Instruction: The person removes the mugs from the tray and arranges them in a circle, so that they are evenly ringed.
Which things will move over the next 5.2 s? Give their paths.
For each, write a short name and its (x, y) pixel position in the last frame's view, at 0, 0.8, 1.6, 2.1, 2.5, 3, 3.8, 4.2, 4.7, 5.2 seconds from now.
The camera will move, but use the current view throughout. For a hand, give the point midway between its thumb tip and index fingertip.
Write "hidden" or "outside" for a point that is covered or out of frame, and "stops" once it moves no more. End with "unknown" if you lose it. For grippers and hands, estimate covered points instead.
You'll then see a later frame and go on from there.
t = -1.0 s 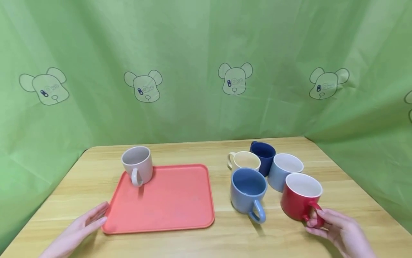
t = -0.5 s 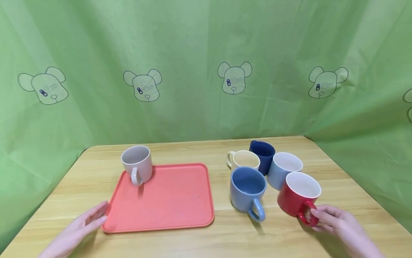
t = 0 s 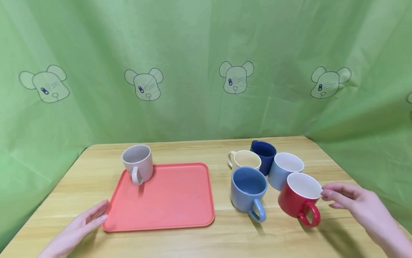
gray-beige mug: (138, 163) (138, 163) (138, 163) (138, 163) (138, 163) (137, 163) (141, 172) (150, 168) (177, 169) (234, 153)
right hand: (329, 191) (266, 136) (166, 158) (152, 176) (144, 180) (145, 179) (158, 178) (169, 177) (205, 183) (264, 171)

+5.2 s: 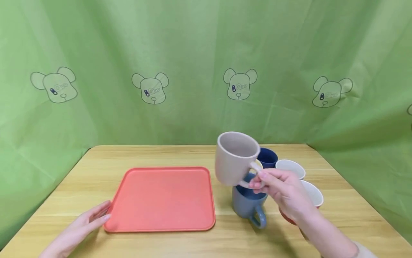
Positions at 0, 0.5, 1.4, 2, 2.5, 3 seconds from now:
gray-beige mug: (236, 158) (289, 169) (293, 201) (288, 211) (286, 215) (286, 216)
right hand: (266, 177) (319, 193) (326, 230) (321, 237) (314, 241) (312, 242)

